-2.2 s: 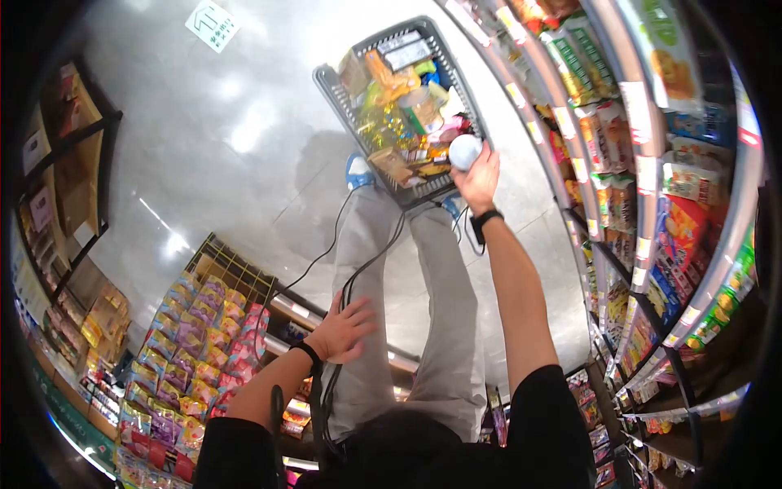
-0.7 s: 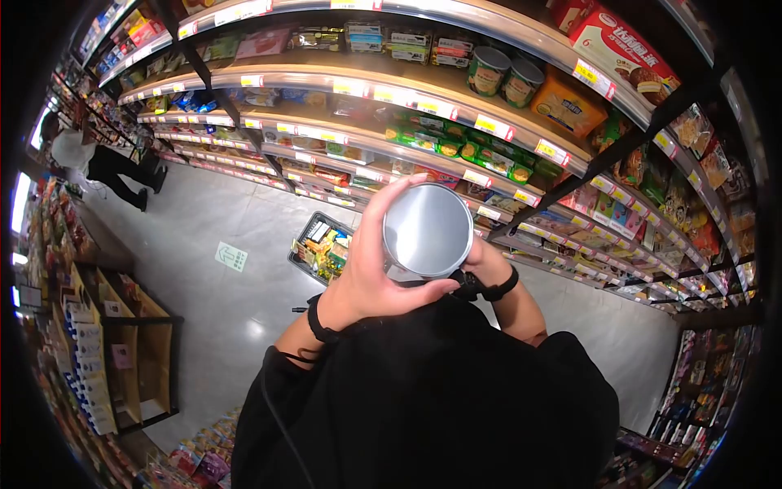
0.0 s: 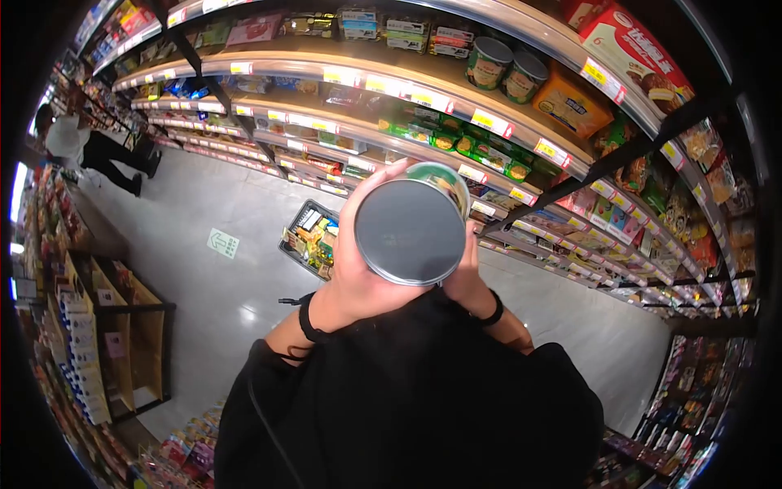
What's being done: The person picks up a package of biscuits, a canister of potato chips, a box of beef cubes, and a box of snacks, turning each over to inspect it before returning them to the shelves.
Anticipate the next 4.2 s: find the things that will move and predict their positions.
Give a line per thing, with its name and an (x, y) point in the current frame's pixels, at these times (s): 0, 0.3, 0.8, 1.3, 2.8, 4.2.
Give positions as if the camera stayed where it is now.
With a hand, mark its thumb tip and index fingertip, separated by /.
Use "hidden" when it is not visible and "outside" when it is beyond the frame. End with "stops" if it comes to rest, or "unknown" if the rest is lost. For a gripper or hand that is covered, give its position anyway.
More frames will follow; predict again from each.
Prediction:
green potato chip canister: (413, 226) (434, 222) (442, 187) (473, 114) (495, 47) hidden
left hand: (435, 271)/(383, 169) (437, 269)/(401, 154) (447, 241)/(417, 159) (450, 202)/(414, 144) (402, 208)/(396, 178) (317, 309)/(315, 304)
right hand: (433, 232)/(436, 205) (441, 224)/(407, 211) (496, 183)/(473, 161) (487, 109)/(498, 92) (494, 30)/(508, 19) (343, 245)/(348, 236)

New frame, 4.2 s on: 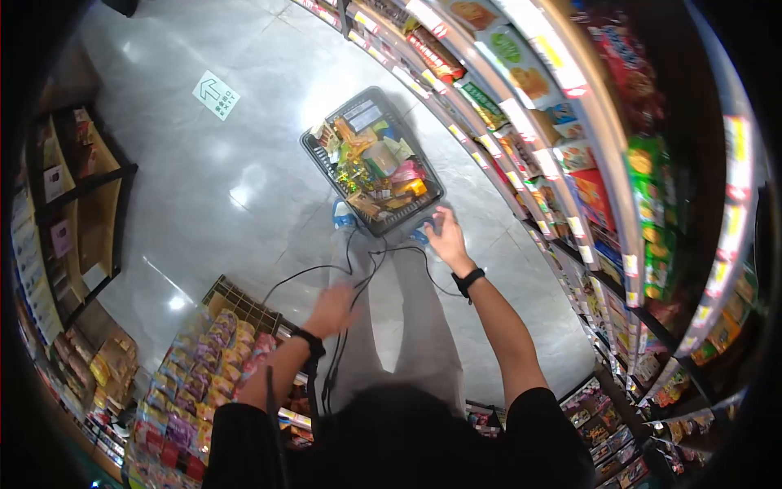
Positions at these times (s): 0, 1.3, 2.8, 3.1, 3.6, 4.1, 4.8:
green potato chip canister: (381, 159) (477, 303) outside outside outside outside outside
left hand: (357, 310)/(351, 294) (400, 330)/(399, 301) unknown
right hand: (427, 225)/(438, 210) (514, 292)/(454, 288) (657, 467)/(658, 453) (668, 476)/(653, 474) (667, 481)/(642, 488) (664, 462)/(642, 472) (673, 474)/(664, 466)

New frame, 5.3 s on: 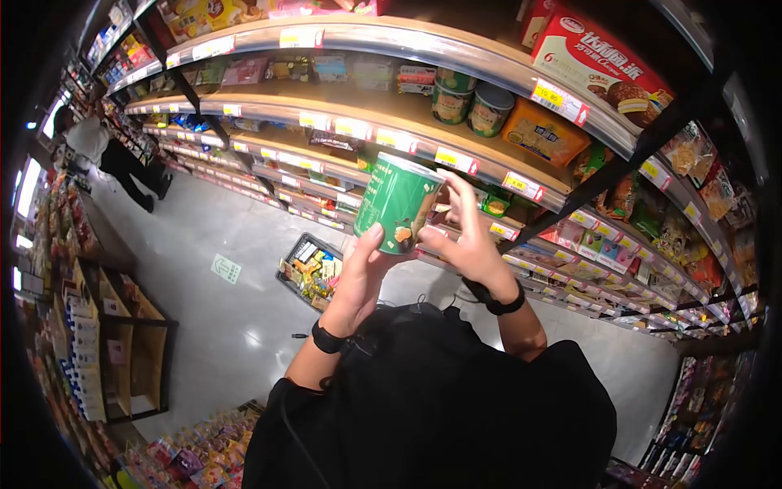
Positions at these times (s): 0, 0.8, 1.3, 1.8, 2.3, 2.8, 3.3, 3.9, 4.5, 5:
green potato chip canister: (398, 204) (512, 120) (498, 97) (492, 94) (490, 94) (495, 99) (494, 101) (482, 91) stops
left hand: (371, 222)/(399, 212) (387, 243)/(415, 238) (378, 249)/(406, 246) (374, 254)/(399, 254) (373, 252)/(395, 250) (461, 74)/(456, 57) (461, 75)/(464, 62) (394, 190)/(393, 169) (325, 351)/(321, 343) (335, 362)/(328, 342)
right hand: (422, 229)/(445, 171) (507, 120)/(527, 115) (489, 85)/(515, 65) (480, 81)/(512, 61) (474, 76)/(503, 63) (485, 92)/(509, 73) (491, 100)/(517, 84) (453, 192)/(460, 172) (371, 306)/(376, 302) (328, 297)/(330, 288)

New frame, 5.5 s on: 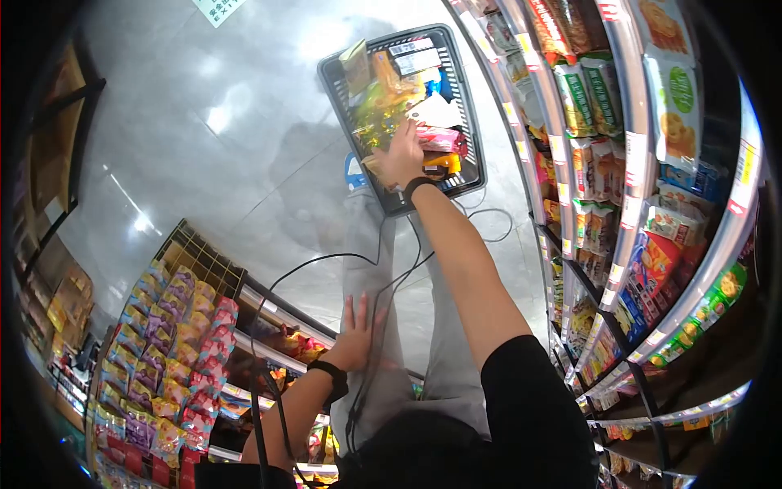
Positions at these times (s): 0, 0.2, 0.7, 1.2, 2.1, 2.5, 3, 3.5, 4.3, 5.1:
clear beef cube box with blue label: hidden hidden (465, 158) (571, 354) hidden hidden hidden hidden hidden hidden
left hand: (388, 368)/(384, 310) (391, 369)/(386, 311) (397, 359)/(383, 307) (372, 372)/(360, 342) unknown
right hand: (380, 149)/(404, 119) (386, 147)/(408, 122) (467, 184)/(489, 162) (576, 385)/(597, 356) unknown

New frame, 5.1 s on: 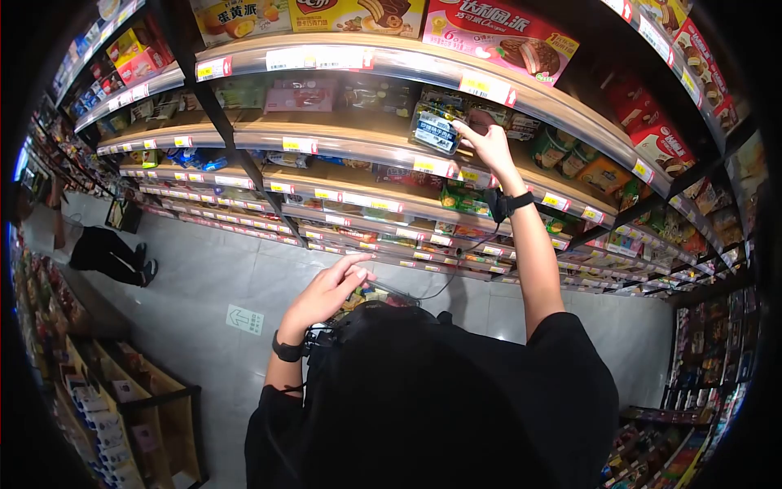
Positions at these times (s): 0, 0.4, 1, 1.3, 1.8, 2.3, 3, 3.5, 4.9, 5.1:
clear beef cube box with green label: hidden hidden hidden (359, 327) (359, 327) (351, 321) (354, 300) (352, 230) (450, 215) (450, 213)
left hand: (362, 272)/(370, 258) (352, 283)/(359, 267) (292, 294)/(301, 295) (331, 351)/(327, 349) (349, 376)/(352, 372) (347, 385)/(355, 377) (341, 366)/(342, 363) (335, 283)/(318, 248) (445, 273)/(425, 203) (444, 272)/(421, 201)
right hand: (456, 126)/(463, 116) (456, 121)/(467, 108) (390, 218)/(393, 216) (375, 300)/(379, 299) (366, 324)/(367, 319) (348, 330)/(345, 318) (353, 300)/(346, 282) (370, 241)/(371, 198) (507, 217)/(504, 180) (508, 221)/(504, 180)

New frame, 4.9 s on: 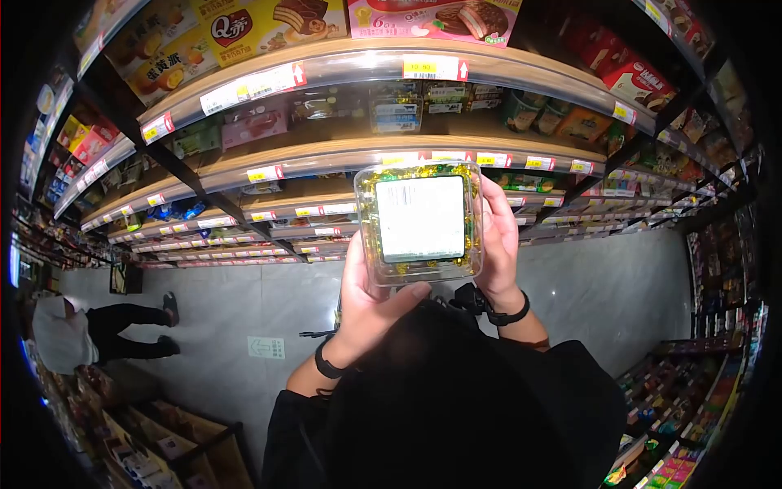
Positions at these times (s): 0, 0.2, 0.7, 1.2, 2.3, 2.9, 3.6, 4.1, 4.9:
clear beef cube box with green label: (420, 221) (419, 220) (427, 226) (432, 267) (431, 247) (460, 114) (446, 113) (432, 125) hidden
left hand: (425, 289)/(388, 219) (424, 288)/(384, 217) (424, 289)/(384, 220) (388, 264)/(389, 238) (396, 237)/(399, 226) (352, 279)/(343, 248) (344, 293)/(334, 273) (317, 326)/(312, 321) (373, 378)/(376, 373)
right hand: (479, 215)/(471, 170) (481, 220)/(470, 170) (468, 259)/(478, 179) (467, 260)/(472, 228) (463, 241)/(450, 193) (479, 118)/(486, 97) (465, 117)/(471, 109) (425, 185)/(425, 183) (394, 320)/(389, 318)

